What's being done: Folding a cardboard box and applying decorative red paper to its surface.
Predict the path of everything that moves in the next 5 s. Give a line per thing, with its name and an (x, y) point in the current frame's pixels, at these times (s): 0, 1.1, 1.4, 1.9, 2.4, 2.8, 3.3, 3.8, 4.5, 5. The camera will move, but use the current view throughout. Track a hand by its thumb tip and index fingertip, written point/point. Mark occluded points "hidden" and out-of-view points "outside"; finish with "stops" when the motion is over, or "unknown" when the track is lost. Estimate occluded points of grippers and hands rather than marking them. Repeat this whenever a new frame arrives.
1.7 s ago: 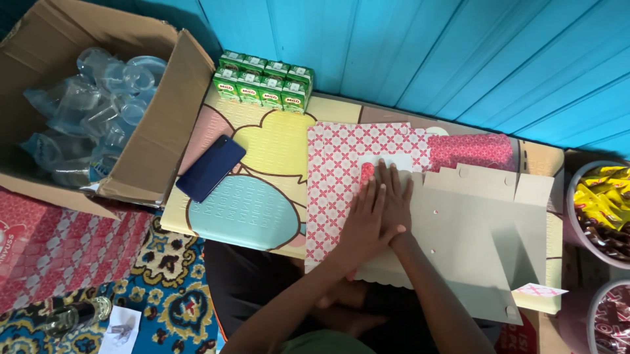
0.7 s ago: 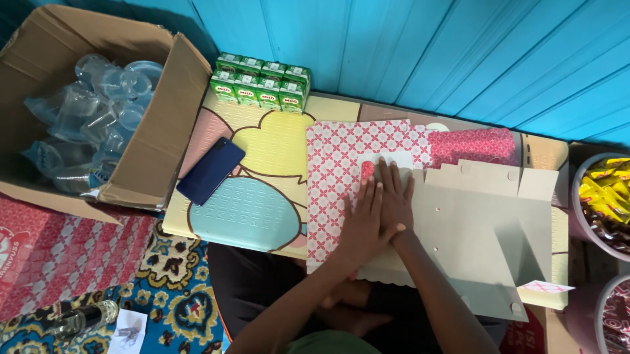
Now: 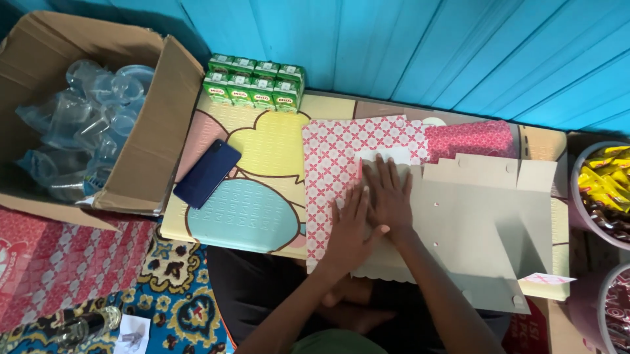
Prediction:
flat cardboard box blank with red patterned side: (450, 226) (449, 224) (449, 226) (449, 225) (457, 220) (433, 233) (437, 235) (430, 236) stops
left hand: (391, 228)/(366, 191) (383, 297)/(356, 248) (383, 298)/(358, 249) (387, 297)/(359, 249) (367, 271)/(360, 250) (371, 230)/(365, 245) (380, 247)/(370, 258) (373, 245)/(367, 256) (368, 240)/(360, 254) (373, 244)/(363, 257)
right hand: (365, 193)/(363, 166) (369, 187)/(369, 163) (363, 190)/(370, 164) (366, 191)/(370, 168) (376, 203)/(379, 189) (382, 255)/(373, 246) (386, 254)/(380, 253) (379, 252)/(374, 261) stops

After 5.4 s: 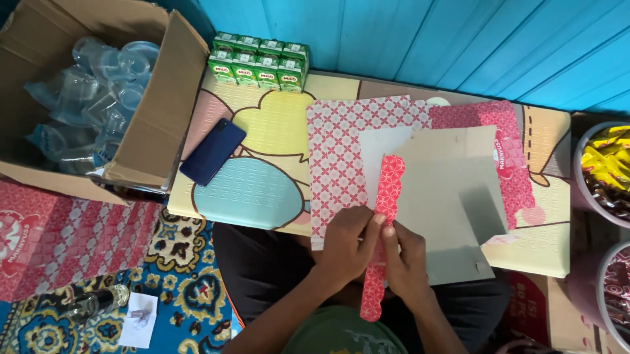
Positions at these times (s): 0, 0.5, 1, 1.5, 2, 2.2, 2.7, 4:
flat cardboard box blank with red patterned side: (435, 209) (435, 209) (441, 209) (443, 204) (442, 198) (442, 197) (440, 194) (473, 187)
left hand: (380, 221)/(376, 228) (378, 219)/(373, 231) (380, 228)/(379, 231) (380, 225)/(374, 237) (374, 226)/(366, 241) (373, 234)/(361, 250) (366, 231)/(359, 244) (375, 249)/(373, 244)
right hand: (386, 230)/(377, 238) (386, 232)/(376, 237) (384, 232)/(378, 238) (388, 227)/(386, 241) (380, 226)/(375, 234) (387, 219)/(375, 225) (378, 222)/(377, 234) (403, 261)/(408, 251)

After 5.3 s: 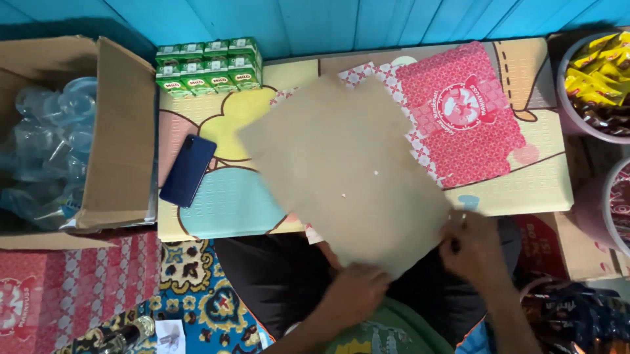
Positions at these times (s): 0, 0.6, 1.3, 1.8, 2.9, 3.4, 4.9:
flat cardboard box blank with red patterned side: (345, 177) (342, 198) (337, 187) stops
left hand: (383, 291)/(387, 282) (422, 214)/(425, 191) (424, 189)/(428, 159) (426, 188)/(428, 158) (421, 189)/(421, 150) (423, 199)/(419, 160) (423, 204)/(416, 167)
right hand: (447, 239)/(444, 234) (459, 176)/(468, 160) (423, 208)/(427, 187) (428, 205)/(431, 191) (443, 207)/(444, 196) (446, 206)/(446, 194) (432, 219)/(437, 215)

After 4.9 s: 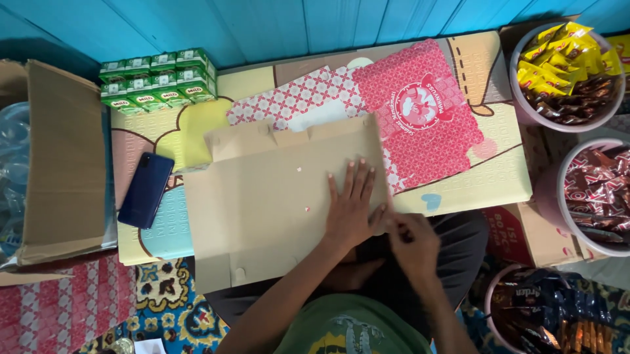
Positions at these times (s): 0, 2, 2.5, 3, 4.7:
right hand: (392, 221)/(396, 216) (479, 182)/(481, 173) (595, 195)/(597, 180) (396, 250)/(393, 211) (593, 44)/(589, 42)

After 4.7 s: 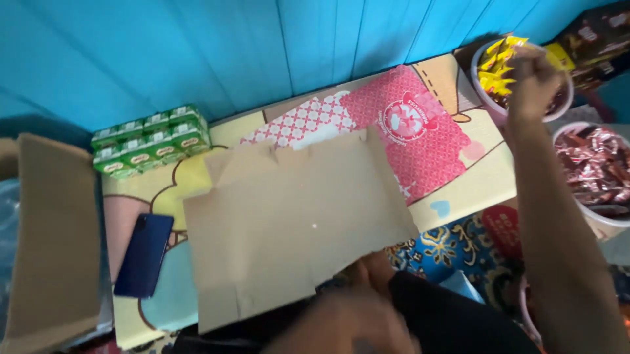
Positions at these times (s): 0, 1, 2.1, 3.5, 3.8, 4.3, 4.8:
flat cardboard box blank with red patterned side: (295, 218) (319, 186) (306, 194) (312, 195) stops
right hand: (519, 58)/(515, 57) (403, 141)/(399, 126) (395, 161)/(393, 148) (417, 188)/(414, 173) (415, 193)/(414, 180) (409, 190)/(416, 180) (373, 154)/(385, 119)

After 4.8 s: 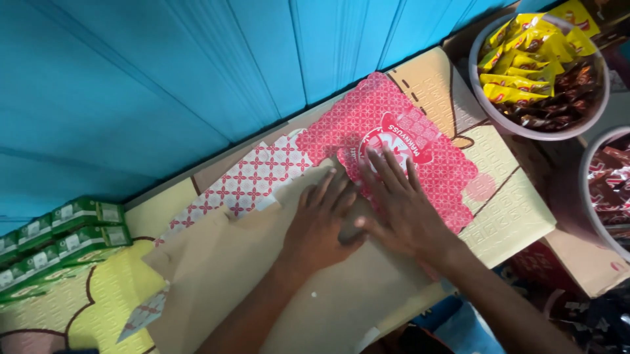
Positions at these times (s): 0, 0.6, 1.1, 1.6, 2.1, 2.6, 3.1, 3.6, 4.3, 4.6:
right hand: (351, 223)/(359, 165) (350, 218)/(355, 162) (360, 228)/(365, 174) (371, 243)/(375, 186) (380, 262)/(381, 196) (387, 281)/(389, 206) (398, 293)/(399, 217) (407, 308)/(403, 227) (421, 301)/(402, 221) (378, 248)/(369, 180)

